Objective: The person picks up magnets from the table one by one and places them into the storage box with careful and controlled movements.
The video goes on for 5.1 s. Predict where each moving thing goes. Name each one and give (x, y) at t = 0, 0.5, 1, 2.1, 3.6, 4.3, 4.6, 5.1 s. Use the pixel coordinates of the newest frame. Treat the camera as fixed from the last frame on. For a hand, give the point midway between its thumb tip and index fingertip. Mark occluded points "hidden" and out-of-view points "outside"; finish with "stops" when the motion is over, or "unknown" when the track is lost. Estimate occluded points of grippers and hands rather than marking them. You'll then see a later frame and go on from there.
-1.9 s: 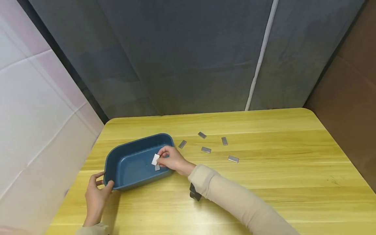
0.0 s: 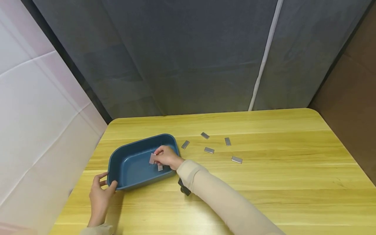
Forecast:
silver rectangular magnet: (152, 159) (154, 158) (155, 160) (162, 165) stops
right hand: (146, 156) (147, 156) (148, 157) (148, 155) (146, 154) (147, 156) (149, 157) (154, 157)

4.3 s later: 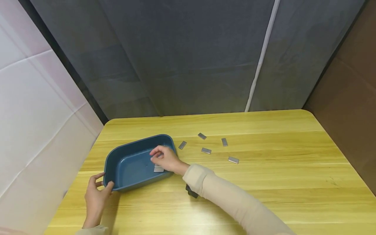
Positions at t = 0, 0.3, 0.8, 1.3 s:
right hand: (144, 157) (147, 157) (152, 157) (159, 155)

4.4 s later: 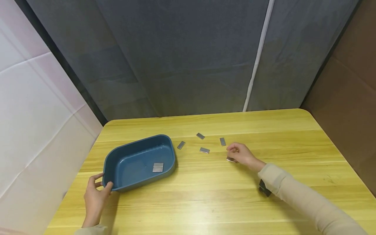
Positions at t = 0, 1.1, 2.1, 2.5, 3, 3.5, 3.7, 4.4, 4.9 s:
silver rectangular magnet: (231, 160) (231, 159) (231, 159) (231, 159) (231, 159) (230, 158) (230, 158) (222, 157) (213, 155)
right hand: (219, 151) (222, 158) (222, 159) (222, 159) (222, 159) (221, 158) (220, 158) (213, 156) (205, 156)

